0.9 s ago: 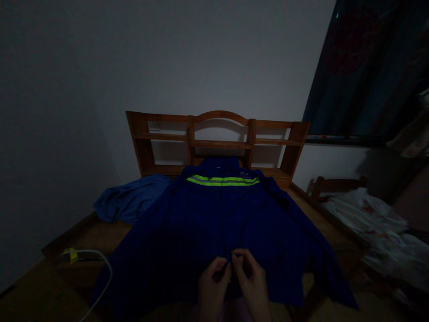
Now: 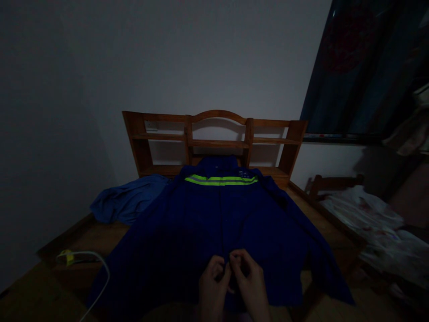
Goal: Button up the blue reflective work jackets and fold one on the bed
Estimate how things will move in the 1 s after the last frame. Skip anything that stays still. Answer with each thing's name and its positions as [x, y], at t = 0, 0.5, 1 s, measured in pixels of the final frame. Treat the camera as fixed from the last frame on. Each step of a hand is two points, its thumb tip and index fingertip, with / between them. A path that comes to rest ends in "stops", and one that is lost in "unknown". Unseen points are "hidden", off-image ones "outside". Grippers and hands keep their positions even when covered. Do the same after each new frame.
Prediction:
left hand: [232, 262]/[226, 267] [229, 263]/[225, 258] [227, 263]/[228, 260]

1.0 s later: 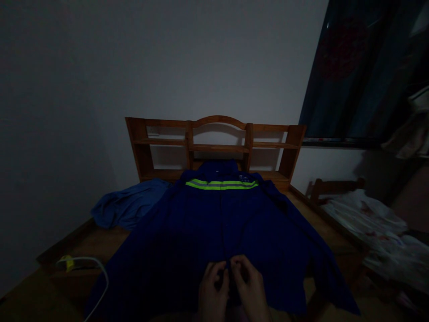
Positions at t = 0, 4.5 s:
dark blue reflective work jacket: [220, 233] [226, 221]
left hand: [228, 269]/[229, 266] [236, 244]/[244, 230]
right hand: [234, 263]/[231, 266] [255, 226]/[258, 225]

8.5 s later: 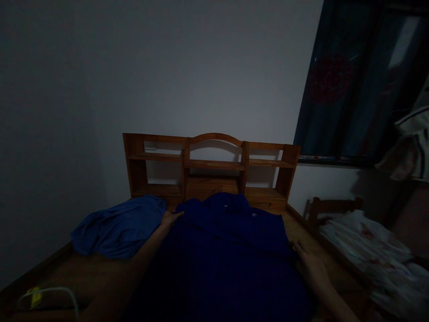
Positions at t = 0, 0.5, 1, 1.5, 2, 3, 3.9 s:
right hand: [301, 261]/[289, 242] [295, 259]/[281, 248] [294, 260]/[280, 247] [287, 259]/[280, 247] [288, 258]/[280, 247] [292, 255]/[279, 244] [266, 265]/[262, 244]

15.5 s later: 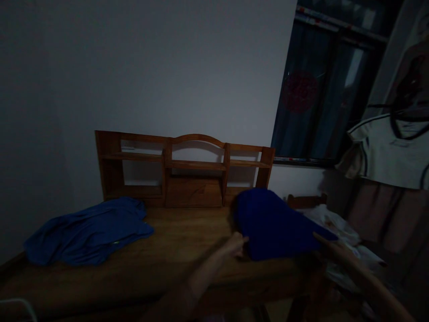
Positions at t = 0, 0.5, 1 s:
dark blue reflective work jacket: [276, 227] [273, 240] [277, 241]
left hand: [254, 236]/[252, 240] [255, 255]/[248, 269] [138, 240]/[137, 233]

